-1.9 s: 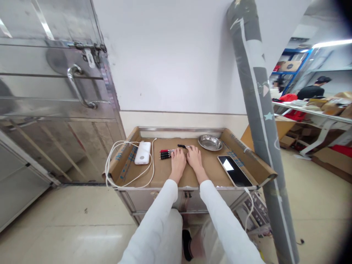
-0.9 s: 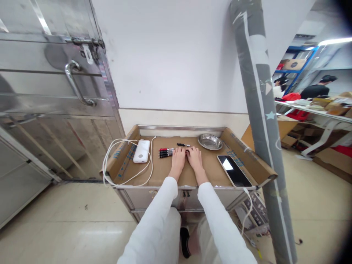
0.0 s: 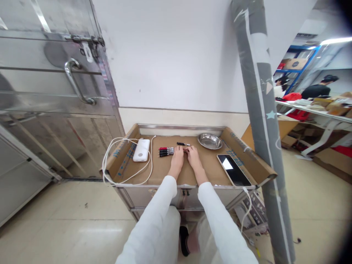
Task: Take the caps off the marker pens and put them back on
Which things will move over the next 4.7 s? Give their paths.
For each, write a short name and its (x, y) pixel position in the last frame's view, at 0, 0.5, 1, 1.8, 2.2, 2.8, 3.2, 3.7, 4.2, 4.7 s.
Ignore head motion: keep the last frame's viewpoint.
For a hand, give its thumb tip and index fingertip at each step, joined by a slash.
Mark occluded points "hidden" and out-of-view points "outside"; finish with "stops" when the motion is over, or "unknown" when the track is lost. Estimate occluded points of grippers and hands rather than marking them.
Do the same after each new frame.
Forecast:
black-capped marker pen: (184, 144) (184, 144) (185, 144) (183, 147) (179, 150) hidden hidden hidden hidden hidden
left hand: (180, 152)/(183, 150) (181, 152)/(185, 150) (185, 149)/(187, 143) (182, 151)/(183, 148) (180, 152)/(181, 151) (169, 159)/(170, 155) (170, 158)/(170, 153) (180, 159)/(182, 160) (181, 160)/(182, 161) (168, 157)/(169, 154)
right hand: (188, 151)/(184, 150) (187, 151)/(184, 151) (193, 148)/(191, 147) (192, 148)/(188, 146) (186, 154)/(184, 142) (185, 159)/(184, 152) (185, 159)/(184, 153) (186, 159)/(184, 153) stops

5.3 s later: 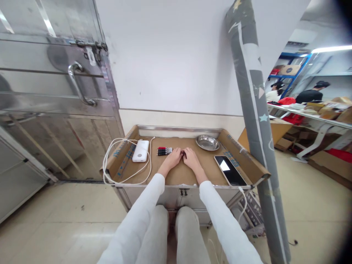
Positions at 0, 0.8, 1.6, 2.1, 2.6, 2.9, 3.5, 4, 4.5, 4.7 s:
left hand: (181, 155)/(182, 154) (176, 147)/(177, 146) (176, 149)/(178, 147) (179, 153)/(182, 153) (182, 155)/(181, 155) (180, 154)/(179, 153) (180, 154)/(179, 153) (177, 153)/(179, 153) (171, 150)/(171, 151) (170, 150)/(169, 151)

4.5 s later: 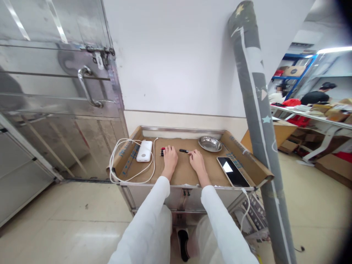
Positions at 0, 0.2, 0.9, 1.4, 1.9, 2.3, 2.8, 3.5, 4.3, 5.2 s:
left hand: (174, 151)/(174, 151) (173, 150)/(172, 151) (176, 154)/(175, 152) (176, 154)/(176, 152) (178, 154)/(179, 152) (179, 154)/(179, 153) (178, 154)/(179, 153) (179, 154)/(180, 153) (182, 156)/(184, 153) (179, 153)/(179, 154)

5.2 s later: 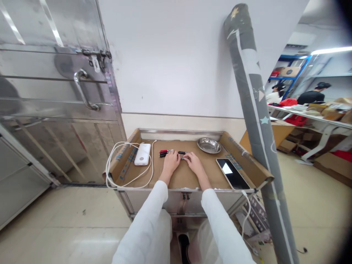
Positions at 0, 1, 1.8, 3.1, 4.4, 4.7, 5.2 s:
black-capped marker pen: (181, 156) (182, 154) (181, 154) (176, 151) (181, 155) stops
left hand: (178, 155)/(178, 156) (183, 154)/(182, 151) (179, 152)/(182, 148) (172, 150)/(175, 149) (175, 152)/(179, 154) (178, 162)/(183, 164) (176, 164)/(182, 163)

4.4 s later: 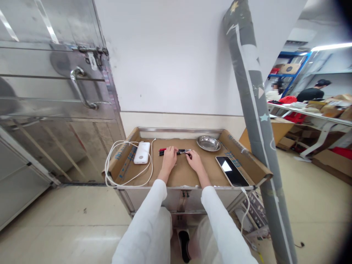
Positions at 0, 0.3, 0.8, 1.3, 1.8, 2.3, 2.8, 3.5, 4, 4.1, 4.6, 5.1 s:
left hand: (175, 151)/(178, 152) (177, 160)/(182, 162) (175, 163)/(181, 161) (176, 158)/(179, 158) (177, 159)/(180, 159) (178, 159)/(181, 160) (179, 161)/(182, 162) (179, 160)/(182, 161) (178, 159)/(179, 158) (178, 159)/(179, 158) (177, 157)/(179, 157) (176, 156)/(180, 156)

